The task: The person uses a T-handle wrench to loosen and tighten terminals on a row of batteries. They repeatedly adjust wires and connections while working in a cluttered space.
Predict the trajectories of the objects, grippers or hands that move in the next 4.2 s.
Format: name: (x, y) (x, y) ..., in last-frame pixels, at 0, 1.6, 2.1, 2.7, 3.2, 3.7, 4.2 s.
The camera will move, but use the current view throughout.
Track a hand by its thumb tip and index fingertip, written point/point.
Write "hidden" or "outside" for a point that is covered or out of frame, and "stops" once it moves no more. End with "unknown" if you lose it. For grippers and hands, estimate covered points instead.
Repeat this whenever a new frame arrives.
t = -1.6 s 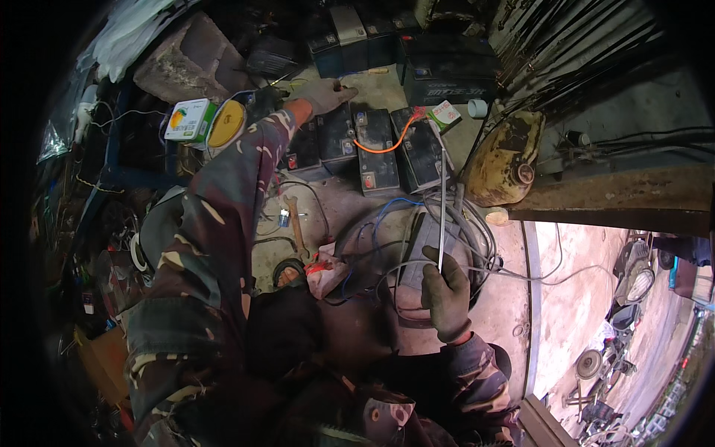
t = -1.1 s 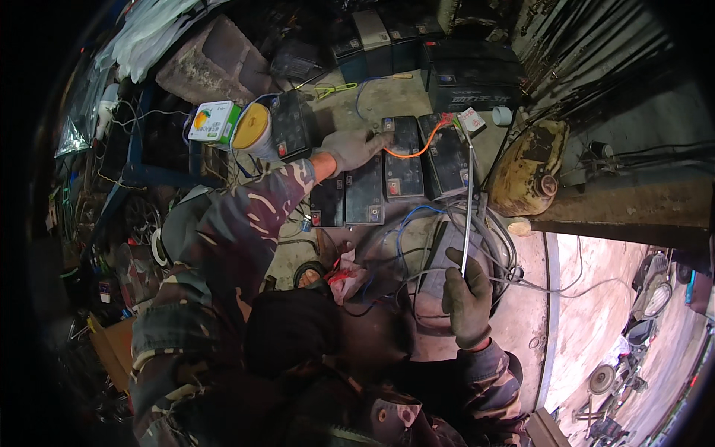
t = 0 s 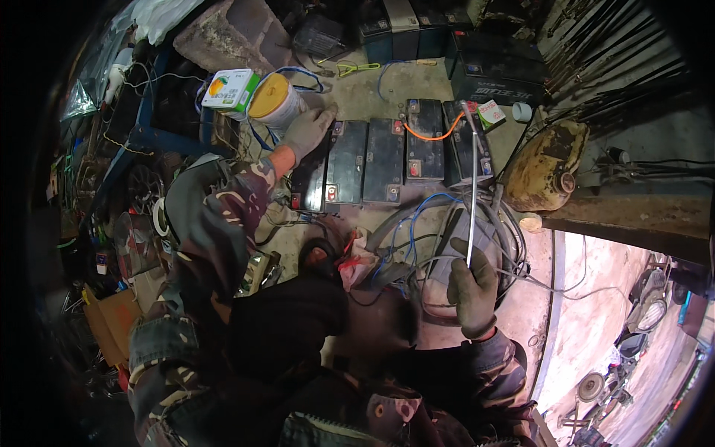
metal T-handle wrench: (474, 190) (437, 204) (437, 207) (412, 234) (413, 195) (435, 111) (472, 144)
left hand: (338, 118)/(332, 118) (306, 187)/(303, 171) (343, 163)/(340, 136) (411, 173)/(418, 163) (426, 112)/(422, 111) (395, 52)/(434, 38) (471, 96)/(447, 97)
right hand: (457, 261)/(453, 244) (434, 277)/(431, 260) (433, 279)/(429, 262) (416, 299)/(414, 285) (433, 296)/(438, 280) (419, 285)/(425, 269) (407, 269)/(409, 248)

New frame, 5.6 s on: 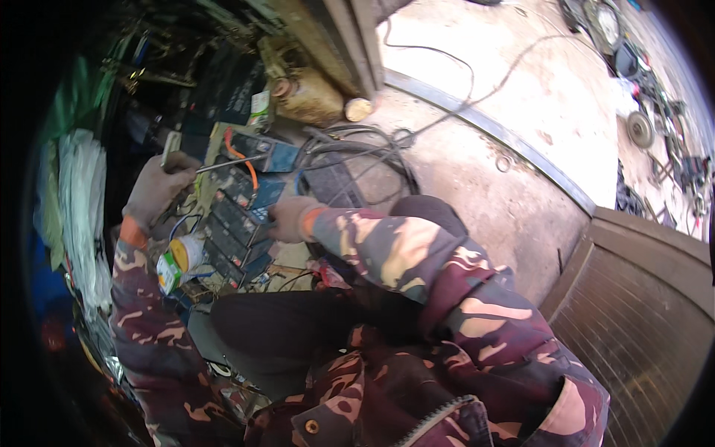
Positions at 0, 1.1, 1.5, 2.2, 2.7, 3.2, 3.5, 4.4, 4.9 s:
metal T-handle wrench: (223, 164) (225, 166) (223, 166) (221, 166) (229, 169) (227, 166) (222, 169) (183, 146) (187, 142)
left hand: (189, 175)/(195, 172) (190, 157)/(191, 161) (188, 160)/(191, 166) (193, 155)/(195, 161) (184, 163)/(187, 169) (207, 173)/(208, 175) (203, 179)/(211, 176) (159, 151)/(163, 150) (162, 148)/(165, 148)
right hand: (273, 232)/(276, 219) (353, 216)/(358, 203) (343, 215)/(345, 200) (349, 213)/(352, 196) (411, 145)/(447, 109) (396, 162)/(405, 134) (423, 157)/(441, 142) (423, 173)/(449, 154) (423, 174)/(449, 154)

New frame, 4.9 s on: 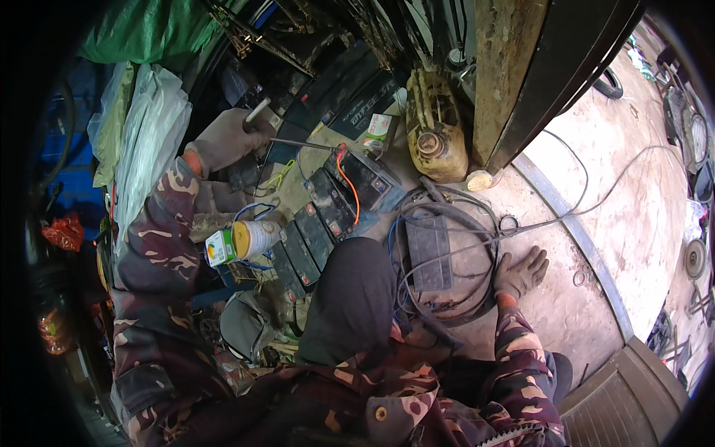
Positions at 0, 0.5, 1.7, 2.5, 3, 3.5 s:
metal T-handle wrench: (296, 143) (302, 132) (287, 123) (279, 124) (282, 122) (294, 121)
left hand: (264, 139)/(267, 138) (276, 123)/(278, 121) (263, 76)/(274, 102) (229, 83)/(240, 64) (231, 88)/(232, 74) (250, 85)/(249, 72)

